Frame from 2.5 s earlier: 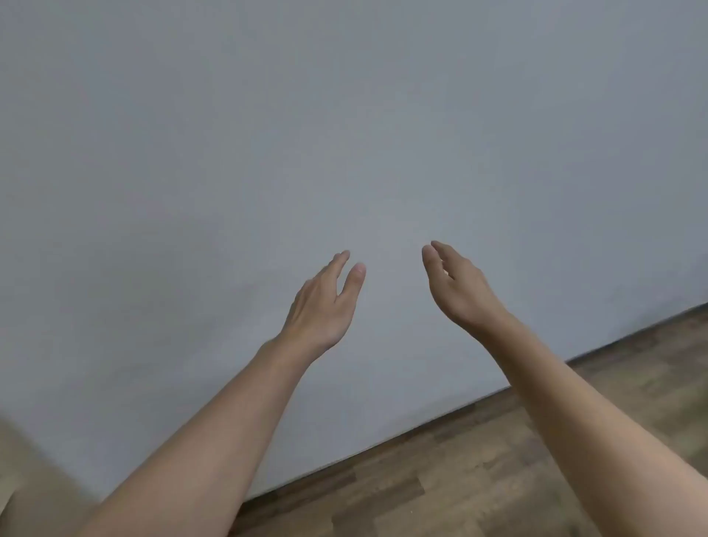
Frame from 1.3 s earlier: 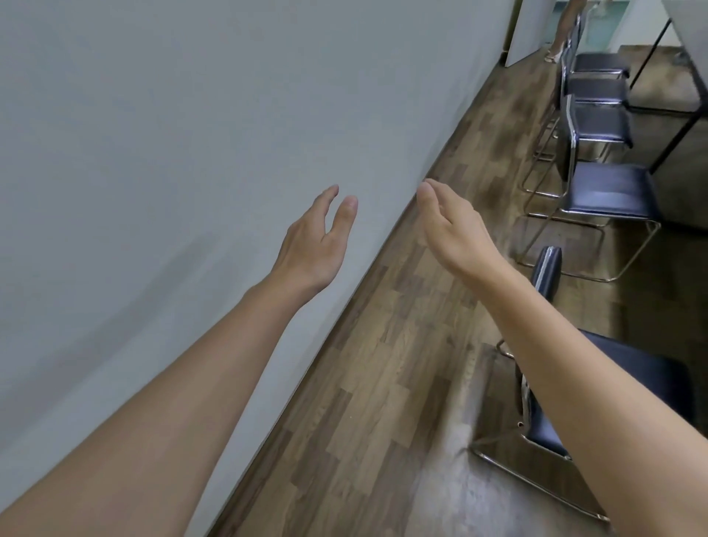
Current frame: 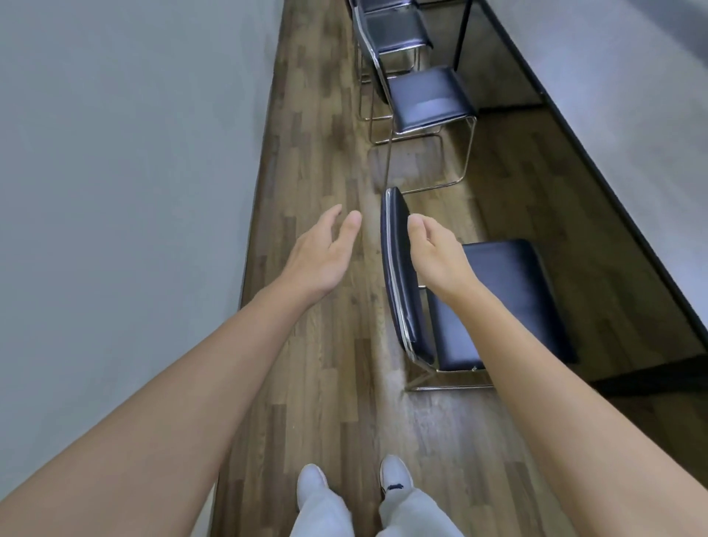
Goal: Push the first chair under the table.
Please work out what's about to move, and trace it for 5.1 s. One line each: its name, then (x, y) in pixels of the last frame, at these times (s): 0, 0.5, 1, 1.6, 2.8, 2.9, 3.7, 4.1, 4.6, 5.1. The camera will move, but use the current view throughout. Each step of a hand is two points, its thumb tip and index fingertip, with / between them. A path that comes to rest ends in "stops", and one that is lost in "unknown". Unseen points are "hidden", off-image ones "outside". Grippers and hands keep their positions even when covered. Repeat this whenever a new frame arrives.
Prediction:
black padded chair with chrome frame: (476, 304) (476, 304) (476, 304) (476, 304) (459, 287) (458, 287) (462, 283) (484, 279) (517, 269) (552, 265)
left hand: (354, 210)/(340, 200) (348, 185)/(347, 179) (393, 208)/(397, 205) (438, 192)/(437, 199) (409, 221)/(407, 190) (407, 214)/(396, 182) (410, 199)/(400, 190) (436, 198)/(424, 193) (476, 191)/(461, 186) (514, 189)/(498, 185)
right hand: (417, 216)/(420, 245) (402, 205)/(402, 230) (430, 241)/(419, 264) (446, 240)/(425, 256) (419, 310)/(430, 337) (419, 316)/(425, 356) (427, 323)/(429, 350) (461, 318)/(466, 344) (504, 313)/(508, 336) (558, 314)/(563, 340)

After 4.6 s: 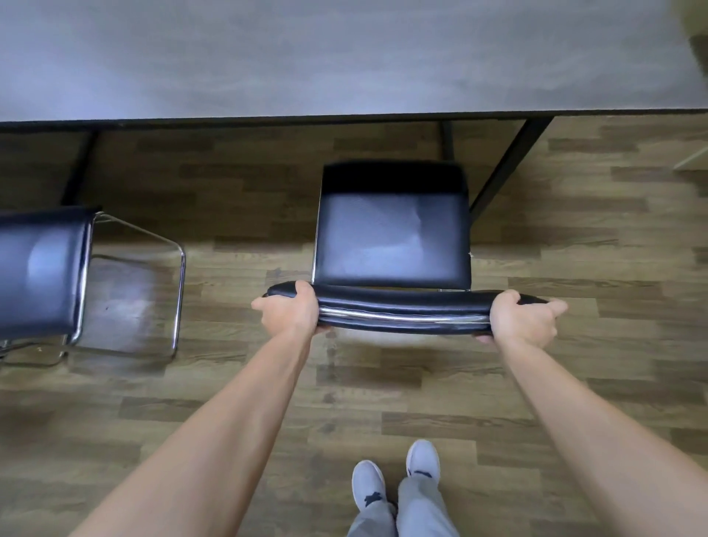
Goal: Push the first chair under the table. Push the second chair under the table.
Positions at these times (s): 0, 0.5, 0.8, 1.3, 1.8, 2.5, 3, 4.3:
black padded chair with chrome frame: (394, 249) (396, 213) (398, 206) (395, 202) (393, 196) (408, 188) (407, 187) (412, 160)
left hand: (303, 283)/(279, 299) (310, 228)/(289, 244) (316, 205)/(295, 220) (315, 178)/(292, 196) (316, 129)/(286, 166) (333, 94)/(313, 140) (325, 104)/(307, 146) (189, 10)/outside
right hand: (514, 302)/(537, 304) (514, 240)/(538, 243) (511, 211)/(533, 216) (505, 185)/(528, 191) (500, 144)/(525, 163) (514, 101)/(533, 129) (516, 103)/(542, 120) (343, 36)/(354, 66)

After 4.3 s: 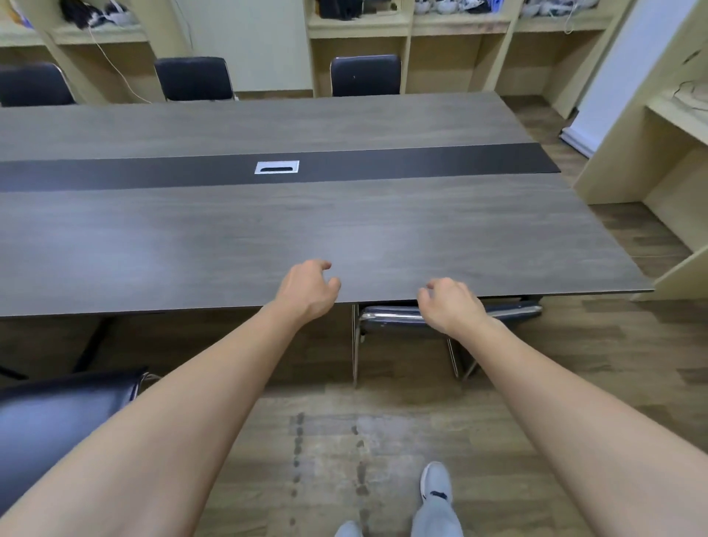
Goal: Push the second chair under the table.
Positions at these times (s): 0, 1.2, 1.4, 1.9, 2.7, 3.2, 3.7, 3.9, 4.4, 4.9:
black padded chair with chrome frame: (55, 419) (55, 419) (55, 419) (55, 419) (55, 419) (55, 419) (55, 419) (55, 419) (55, 419) (47, 479)
left hand: (330, 275)/(325, 258) (197, 468)/(201, 418) (122, 505)/(137, 447) outside outside outside outside outside outside outside
right hand: (429, 286)/(430, 296) (360, 505)/(376, 503) outside/(336, 531) outside outside outside outside outside outside outside

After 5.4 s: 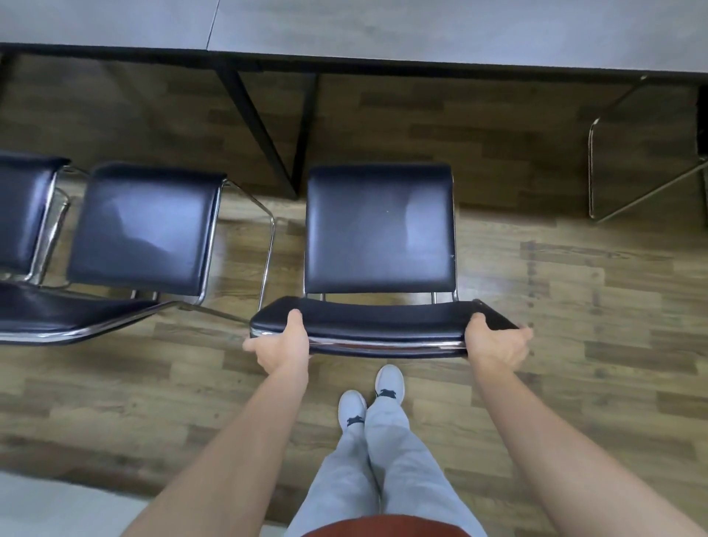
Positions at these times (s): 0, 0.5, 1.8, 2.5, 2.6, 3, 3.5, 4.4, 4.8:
black padded chair with chrome frame: (381, 260) (382, 260) (379, 223) (377, 187) (378, 182) (382, 169) (384, 160) (387, 140) (392, 137)
left hand: (298, 312)/(265, 336) (296, 311)/(255, 334) (290, 244)/(262, 270) (292, 179)/(262, 204) (294, 170)/(264, 197) (304, 130)/(276, 157) (314, 94)/(282, 124) (323, 34)/(288, 79) (325, 33)/(293, 72)
right hand: (481, 317)/(521, 330) (486, 318)/(511, 320) (474, 268)/(498, 272) (461, 215)/(484, 221) (463, 207)/(484, 213) (473, 163)/(493, 169) (476, 123)/(496, 132) (489, 47)/(512, 84) (491, 48)/(518, 80)

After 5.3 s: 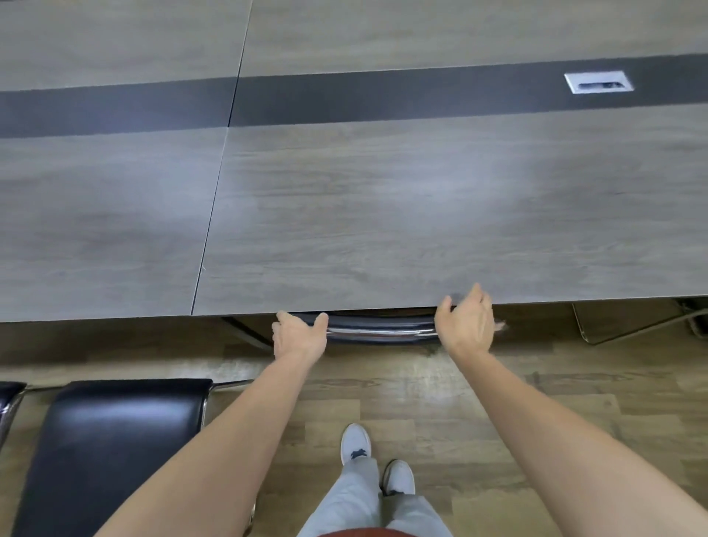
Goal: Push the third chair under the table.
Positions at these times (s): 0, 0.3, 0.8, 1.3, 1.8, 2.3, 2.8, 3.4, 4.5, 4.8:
black padded chair with chrome frame: (382, 328) (375, 309) stops
black padded chair with chrome frame: (108, 460) (108, 460) (108, 460) (108, 460) (108, 460) (108, 460) (108, 460) (108, 460) (108, 460) (157, 469)
left hand: (322, 313)/(283, 318) (320, 306)/(294, 303) (312, 339)/(279, 305) (262, 418)/(243, 335) outside/(96, 438) outside outside outside outside outside
right hand: (450, 298)/(479, 288) (457, 302)/(465, 282) (505, 337)/(509, 304) (399, 409)/(419, 358) outside/(280, 488) outside outside outside outside outside

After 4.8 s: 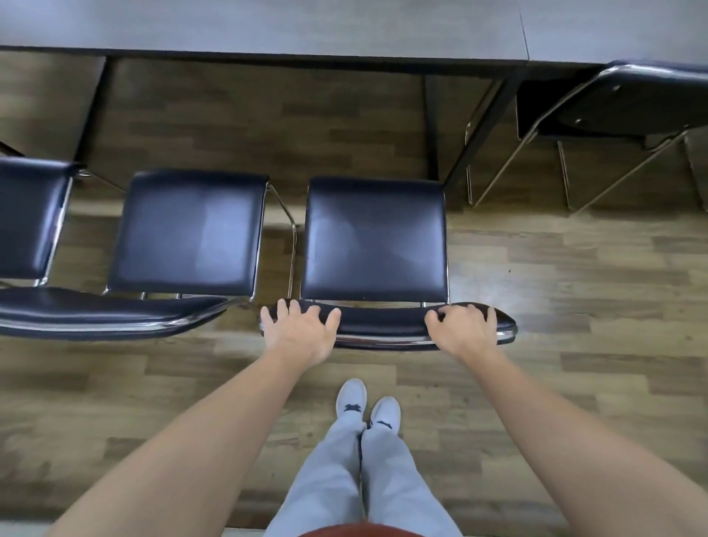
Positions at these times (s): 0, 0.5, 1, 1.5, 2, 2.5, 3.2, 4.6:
black padded chair with chrome frame: (376, 262) (377, 262) (376, 262) (374, 261) (376, 246) (373, 223) (377, 202) (378, 190)
left hand: (334, 309)/(315, 306) (322, 314)/(265, 307) (321, 306)/(269, 316) (319, 301)/(278, 312) (330, 273)/(288, 289) (326, 222)/(286, 238) (322, 171)/(282, 188) (339, 99)/(305, 116)
right hand: (436, 312)/(440, 322) (465, 312)/(484, 308) (462, 311)/(497, 322) (465, 310)/(496, 318) (467, 276)/(500, 278) (458, 233)/(490, 238) (446, 185)/(480, 194) (454, 101)/(485, 108)

